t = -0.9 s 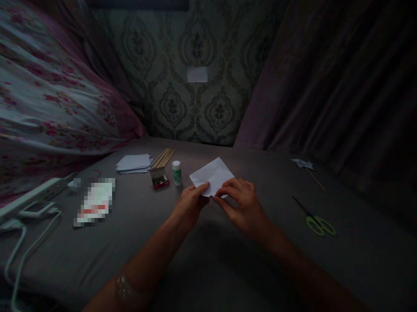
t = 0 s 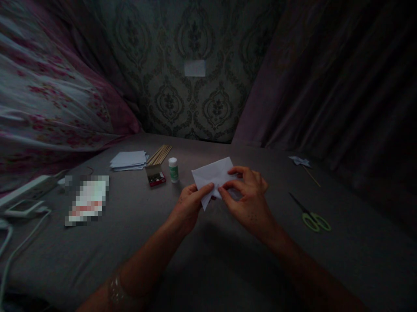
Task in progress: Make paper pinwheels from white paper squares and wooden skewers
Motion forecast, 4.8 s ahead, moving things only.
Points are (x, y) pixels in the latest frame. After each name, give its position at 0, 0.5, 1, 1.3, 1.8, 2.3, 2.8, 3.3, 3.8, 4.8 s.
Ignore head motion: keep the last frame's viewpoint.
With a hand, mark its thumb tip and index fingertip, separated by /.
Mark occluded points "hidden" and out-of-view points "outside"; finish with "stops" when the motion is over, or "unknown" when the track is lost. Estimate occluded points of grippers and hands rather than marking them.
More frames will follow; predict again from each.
white paper square folded into a pinwheel: (214, 181) (217, 184) (217, 185) (217, 186) (221, 192) (221, 186) (218, 188) (217, 187) (218, 188) (205, 182)
left hand: (216, 185)/(215, 186) (219, 187)/(219, 189) (220, 191)/(220, 192) (215, 188)/(215, 189) (220, 194)/(220, 195) (217, 189)/(218, 190) (219, 191)/(218, 194) (217, 188)/(216, 190) (220, 188)/(219, 190) (206, 179)/(205, 180)
right hand: (222, 187)/(223, 192) (222, 186)/(223, 192) (221, 188)/(223, 195) (230, 177)/(232, 175) (219, 189)/(221, 188) (223, 182)/(221, 182) (219, 185)/(218, 185) (218, 185)/(217, 183) (219, 186)/(218, 184) (228, 196)/(217, 194)

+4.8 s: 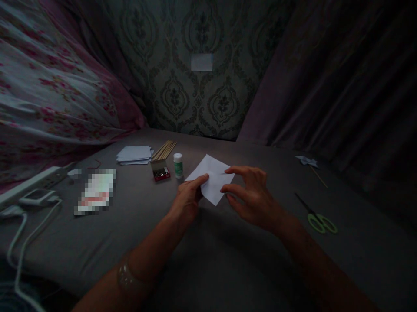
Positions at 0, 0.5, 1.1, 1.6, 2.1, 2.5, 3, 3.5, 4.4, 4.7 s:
white paper square folded into a pinwheel: (210, 179) (214, 179) (220, 181) (221, 181) (223, 182) (223, 184) stops
left hand: (211, 175)/(210, 177) (215, 177)/(214, 184) (220, 181)/(222, 185) (221, 181)/(223, 185) (223, 182)/(224, 186) (223, 183)/(223, 188) (228, 188)/(224, 196) (227, 189)/(224, 189) (220, 187)/(216, 188) (222, 189)/(220, 187)
right hand: (233, 193)/(222, 191) (225, 194)/(223, 194) (227, 184)/(228, 188) (228, 183)/(229, 188) (229, 184)/(229, 189) (229, 183)/(231, 185) (224, 191)/(225, 189) (224, 188)/(226, 186) (244, 190)/(239, 192) (243, 193)/(240, 195)

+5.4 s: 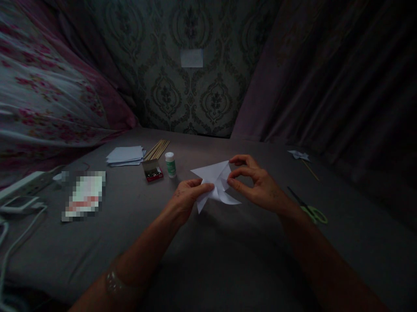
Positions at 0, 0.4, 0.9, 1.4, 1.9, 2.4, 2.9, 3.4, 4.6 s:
left hand: (215, 186)/(214, 186) (217, 187)/(216, 187) (218, 187)/(218, 188) (219, 186)/(217, 188) (221, 188)/(220, 188) (222, 187)/(219, 192) (223, 188)/(218, 194) (224, 190)/(221, 192) (223, 193)/(223, 194)
right hand: (229, 181)/(228, 182) (223, 186)/(224, 187) (222, 185)/(222, 187) (221, 185)/(221, 187) (221, 184)/(222, 189) (221, 183)/(223, 189) (220, 185)/(223, 190) (221, 186)/(223, 191) (236, 169)/(237, 172)

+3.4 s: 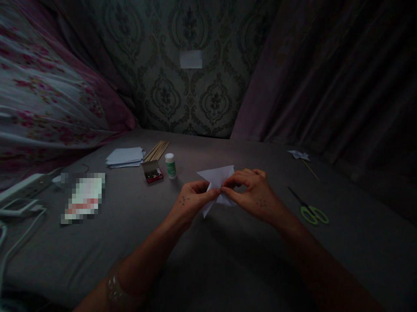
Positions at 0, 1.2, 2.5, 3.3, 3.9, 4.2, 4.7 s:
left hand: (224, 191)/(221, 193) (223, 194)/(224, 195) (220, 193)/(220, 193) (220, 193)/(220, 192) (217, 190)/(216, 191) stops
right hand: (221, 187)/(223, 192) (236, 170)/(237, 173) (242, 163)/(239, 164) (232, 173)/(231, 173) (221, 188)/(217, 187) stops

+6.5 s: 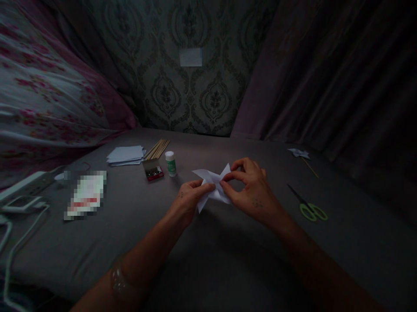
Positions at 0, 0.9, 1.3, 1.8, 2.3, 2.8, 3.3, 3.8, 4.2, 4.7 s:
white paper square folded into a pinwheel: (215, 185) (216, 185) (213, 183) (162, 166) (109, 181) (111, 185) stops
left hand: (216, 187)/(216, 187) (220, 187)/(218, 188) (215, 185)/(214, 185) (160, 168)/(158, 168) (109, 183)/(106, 186) (109, 186)/(107, 188) (109, 187)/(109, 188) (109, 188)/(109, 189) (109, 187)/(108, 189) (108, 188)/(104, 190)
right hand: (222, 182)/(222, 182) (222, 180)/(223, 182) (221, 175)/(221, 177) (217, 199)/(214, 203) (154, 186)/(154, 189) (153, 175)/(154, 177) (148, 176)/(153, 173) (149, 176)/(153, 174) (150, 176)/(154, 173) (143, 168)/(142, 172)

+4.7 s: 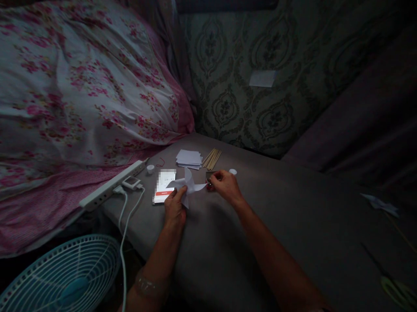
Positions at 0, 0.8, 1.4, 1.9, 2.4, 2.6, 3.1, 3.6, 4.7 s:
white paper square folded into a pinwheel: (188, 185) (226, 186) (280, 195) (278, 205) (277, 204) stops
small metal thumbtack: (209, 179) (271, 193) (287, 220) stops
left hand: (187, 187)/(182, 187) (226, 188)/(222, 186) (281, 197)/(278, 198) (280, 207)/(275, 206) (279, 205)/(274, 204) (278, 206)/(275, 204) (278, 204)/(274, 204) stops
right hand: (212, 177)/(210, 180) (278, 191)/(275, 192) (287, 206)/(285, 210) (277, 201)/(275, 203) (279, 198)/(277, 200) (279, 197)/(276, 201) (277, 197)/(276, 200) (277, 197)/(277, 201) (274, 196)/(274, 202)

